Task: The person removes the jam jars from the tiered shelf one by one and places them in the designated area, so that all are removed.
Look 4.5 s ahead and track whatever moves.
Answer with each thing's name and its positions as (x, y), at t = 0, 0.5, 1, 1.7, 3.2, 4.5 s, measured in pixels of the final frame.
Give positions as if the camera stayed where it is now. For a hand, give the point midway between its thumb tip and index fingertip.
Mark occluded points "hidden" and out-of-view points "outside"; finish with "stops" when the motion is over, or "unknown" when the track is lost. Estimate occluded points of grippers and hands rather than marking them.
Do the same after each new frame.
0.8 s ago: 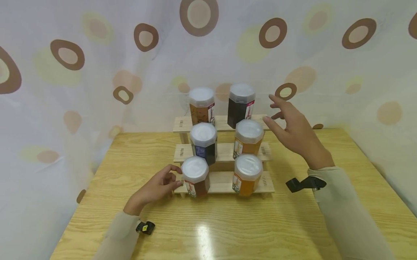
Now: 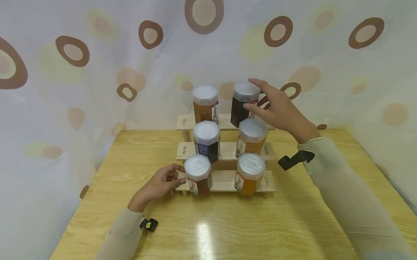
dark jam jar with red and white label: (244, 104) (245, 104) (244, 103) (270, 95) (322, 131) (314, 145)
right hand: (251, 96) (245, 97) (245, 96) (271, 87) (323, 123) (314, 137)

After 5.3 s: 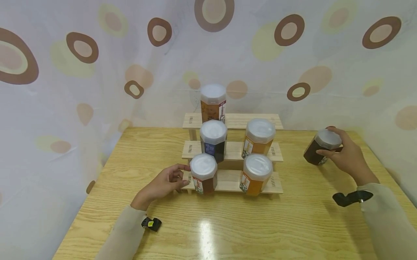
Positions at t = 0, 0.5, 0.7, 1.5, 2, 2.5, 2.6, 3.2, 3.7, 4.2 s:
right hand: (323, 139) (323, 138) (323, 138) (324, 117) (308, 104) (283, 91) (279, 90) (254, 90) (237, 94) (225, 98)

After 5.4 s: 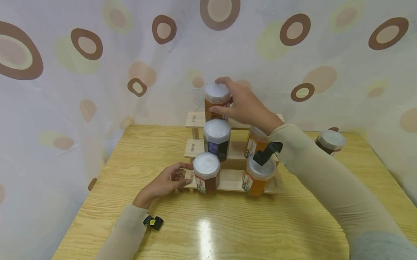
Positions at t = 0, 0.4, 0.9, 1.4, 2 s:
amber-brown jam jar: (217, 102) (218, 102) (218, 102) (227, 98) (240, 95)
right hand: (218, 98) (218, 98) (219, 97) (228, 90) (241, 87)

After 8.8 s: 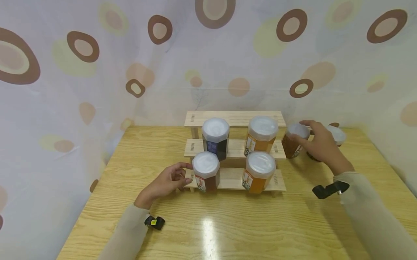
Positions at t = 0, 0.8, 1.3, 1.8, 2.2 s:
right hand: (297, 129) (296, 118) (287, 121) (273, 128) (266, 130)

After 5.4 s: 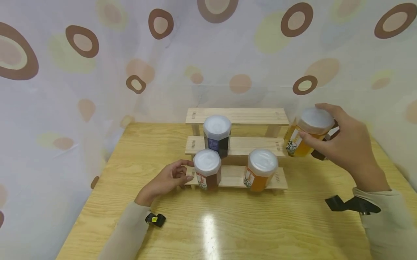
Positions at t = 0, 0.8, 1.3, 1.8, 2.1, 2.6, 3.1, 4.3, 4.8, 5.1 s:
orange jam jar: (309, 132) (333, 137) (343, 143) (346, 149) (348, 154) (344, 159) (343, 162) stops
right hand: (309, 123) (334, 128) (344, 133) (349, 140) (349, 145) (345, 151) (344, 154) (345, 154) (347, 151) (349, 146)

